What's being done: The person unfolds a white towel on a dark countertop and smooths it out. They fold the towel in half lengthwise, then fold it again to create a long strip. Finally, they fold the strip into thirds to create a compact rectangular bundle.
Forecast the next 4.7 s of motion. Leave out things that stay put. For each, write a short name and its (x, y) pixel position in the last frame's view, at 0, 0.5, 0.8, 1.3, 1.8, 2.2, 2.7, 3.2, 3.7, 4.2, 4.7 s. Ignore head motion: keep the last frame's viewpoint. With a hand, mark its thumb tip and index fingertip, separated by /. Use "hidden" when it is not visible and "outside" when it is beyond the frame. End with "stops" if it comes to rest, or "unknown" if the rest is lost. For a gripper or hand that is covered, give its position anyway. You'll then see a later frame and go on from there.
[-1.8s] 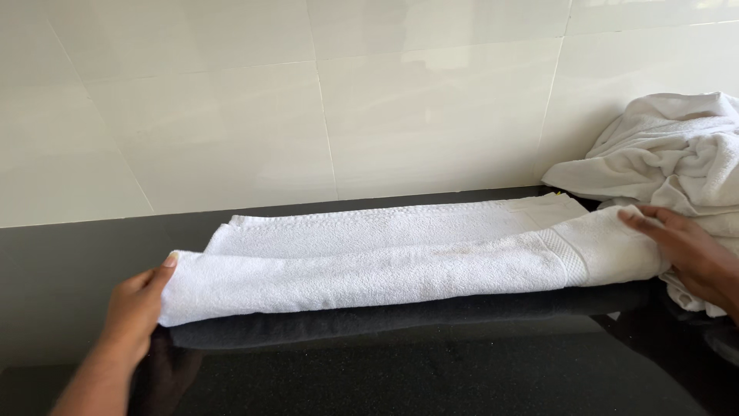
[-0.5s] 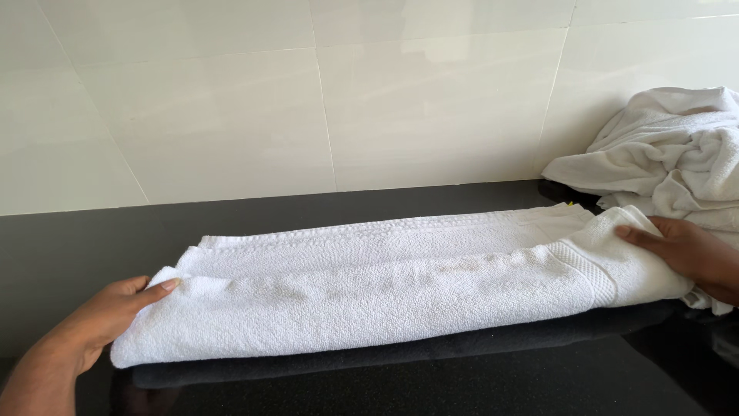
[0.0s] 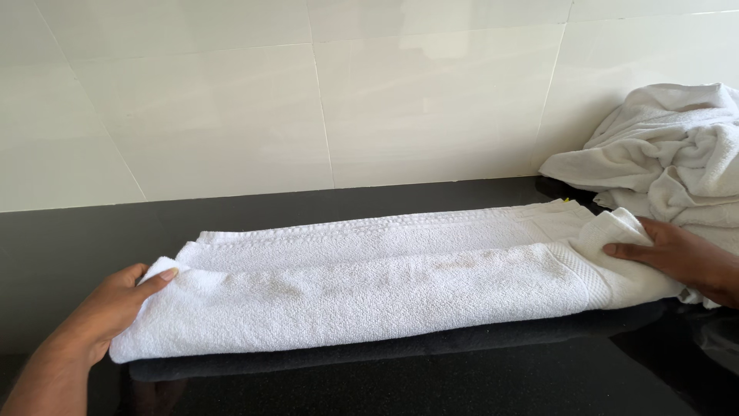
white towel: (398, 287) (366, 285) (357, 278) (339, 287) (339, 316) (351, 325) (377, 325) (389, 287) (441, 299) (432, 283) (397, 265)
left hand: (171, 274)/(133, 277) (196, 284)/(147, 279) (244, 290)/(231, 268) (240, 303)/(230, 301) (297, 284)/(301, 249) (328, 358)/(325, 304) (391, 285)/(384, 275) (547, 326)/(563, 293) (371, 239)/(324, 211) (361, 207)/(344, 192) (305, 209)/(263, 177)
right hand: (604, 250)/(621, 244) (527, 225)/(540, 190) (498, 203)/(517, 189) (454, 218)/(476, 194) (438, 226)/(468, 194) (420, 238)/(443, 199) (421, 216)/(435, 188) (480, 217)/(496, 166) (494, 222)/(508, 193) (496, 208)/(488, 175) (460, 183)/(456, 150)

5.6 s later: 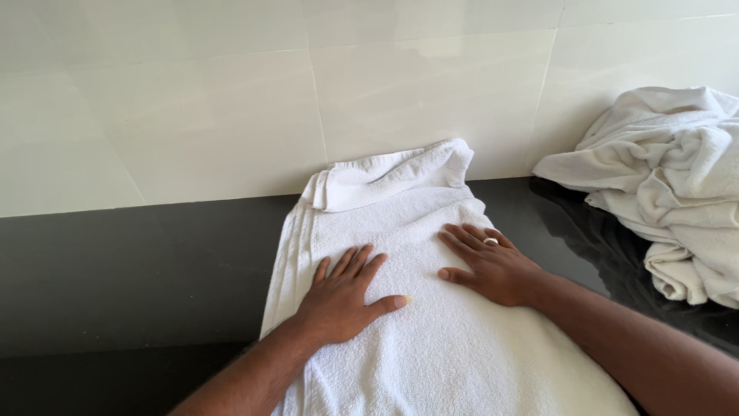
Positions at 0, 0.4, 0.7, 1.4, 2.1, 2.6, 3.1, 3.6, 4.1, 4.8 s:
white towel: (416, 300) (415, 308) (415, 308) (415, 308) (424, 312) (429, 312) (435, 318) (416, 261) (409, 263) (417, 265)
left hand: (401, 303)/(379, 258) (344, 310)/(331, 271) (337, 325)/(335, 276) (291, 305)/(326, 302) (306, 333)/(294, 285) (297, 368)/(315, 339) (300, 388)/(323, 350) (274, 247)/(292, 302) (324, 271)/(309, 274) (302, 251)/(303, 253)
right hand: (442, 272)/(444, 231) (505, 332)/(462, 271) (497, 347)/(464, 273) (536, 315)/(517, 307) (597, 373)/(536, 342) (591, 369)/(566, 348) (579, 369)/(566, 348) (523, 258)/(526, 263) (504, 259)/(528, 248) (523, 238)/(534, 225)

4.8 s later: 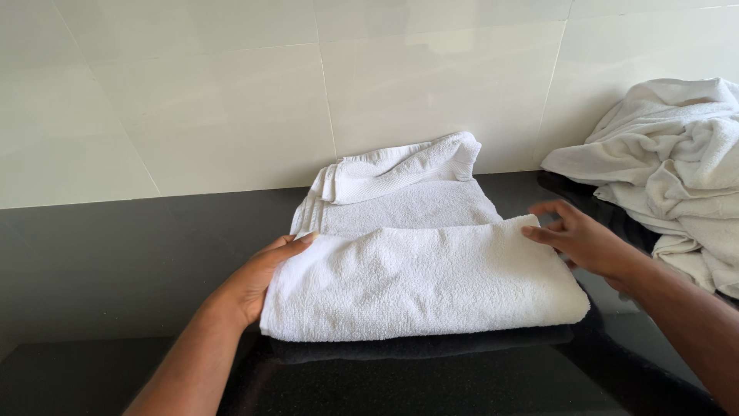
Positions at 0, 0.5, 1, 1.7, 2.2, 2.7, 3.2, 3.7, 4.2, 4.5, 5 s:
left hand: (306, 240)/(309, 243) (313, 237)/(309, 236) (300, 229)/(311, 234) (350, 237)/(342, 223) (303, 248)/(290, 248) (323, 259)/(299, 230) (333, 282)/(292, 234) (271, 258)/(281, 225) (307, 315)/(319, 253) (311, 292)/(326, 236) (315, 286)/(324, 264)
right hand: (524, 230)/(536, 218) (504, 222)/(505, 229) (504, 230)/(515, 234) (522, 222)/(528, 224) (510, 218)/(519, 226) (511, 236)/(522, 218) (523, 269)/(536, 233) (548, 265)/(527, 215) (522, 300)/(496, 236) (509, 286)/(500, 221) (528, 265)/(516, 241)

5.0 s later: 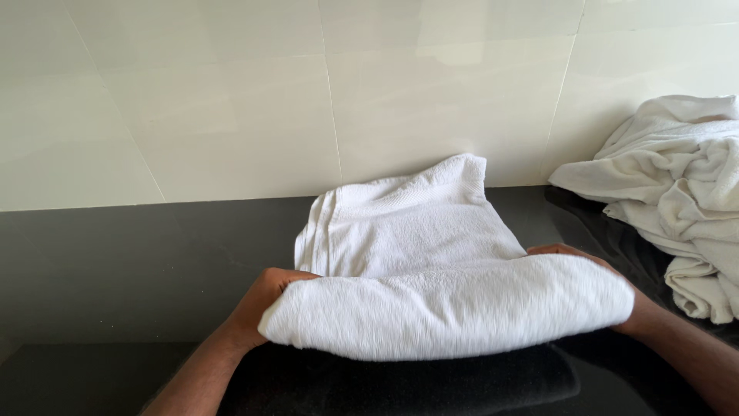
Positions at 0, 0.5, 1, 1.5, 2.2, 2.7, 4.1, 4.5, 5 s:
white towel: (433, 277) (434, 277) (423, 275) (418, 285) (438, 282) (454, 299) (452, 304) (454, 303) (441, 300)
left hand: (322, 304)/(332, 280) (296, 255)/(315, 284) (286, 276)/(268, 256) (295, 340)/(281, 279) (324, 288)/(292, 255) (394, 273)/(373, 238) (346, 268)/(340, 270) (335, 253)/(322, 262) (369, 229)/(346, 246)
right hand: (545, 287)/(532, 261) (558, 252)/(555, 264) (577, 244)/(583, 232) (532, 283)/(545, 261) (558, 267)/(564, 248) (541, 226)/(544, 234) (549, 241)/(555, 245) (557, 250)/(578, 236) (431, 242)/(435, 236)

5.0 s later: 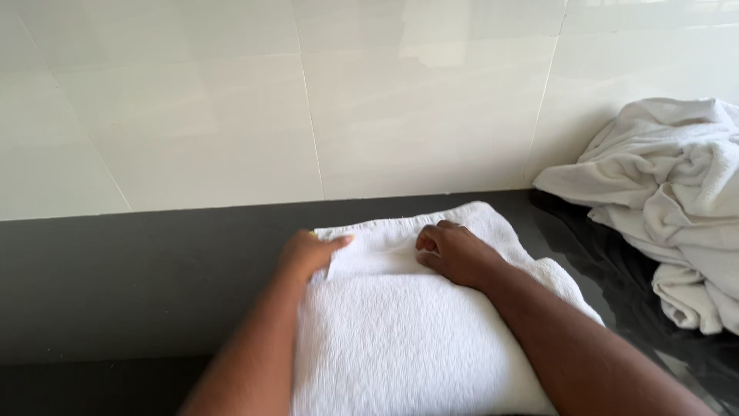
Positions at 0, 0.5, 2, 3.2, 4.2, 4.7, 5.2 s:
white towel: (427, 314) (428, 312) (434, 319) (447, 325) (428, 263) (422, 276) (424, 285)
left hand: (350, 240)/(325, 257) (348, 241)/(335, 245) (370, 252)/(358, 231) (288, 360)/(322, 282) (278, 270)/(283, 295) (274, 275)/(275, 311) (288, 278)/(290, 307)
right hand: (416, 255)/(420, 247) (416, 255)/(424, 252) (442, 244)/(470, 218) (572, 315)/(537, 256) (597, 232)/(572, 243) (564, 241)/(565, 259) (553, 256)/(570, 259)

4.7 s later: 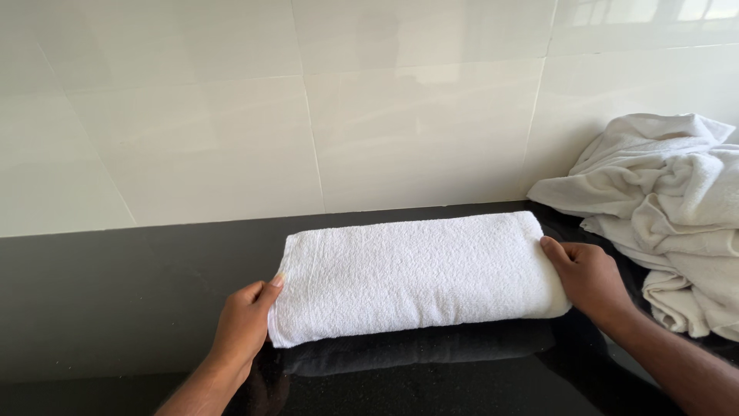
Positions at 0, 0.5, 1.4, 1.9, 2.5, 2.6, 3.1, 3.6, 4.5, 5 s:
white towel: (416, 275) (418, 283) (428, 289) (428, 289) (428, 289) (428, 289) (428, 289) (425, 278) (410, 270) (417, 266)
left hand: (280, 278)/(280, 312) (292, 280)/(294, 308) (415, 271)/(409, 238) (411, 290)/(381, 246) (378, 301)/(360, 253) (362, 309)/(346, 260) (395, 368)/(383, 280) (365, 340)/(382, 277) (349, 301)/(361, 259) (354, 290)/(371, 260)
right hand: (543, 242)/(546, 259) (534, 256)/(551, 259) (401, 270)/(414, 239) (433, 267)/(453, 229) (484, 308)/(480, 236) (502, 334)/(482, 243) (509, 334)/(476, 269) (531, 303)/(470, 261) (531, 297)/(500, 241) (455, 288)/(411, 249)

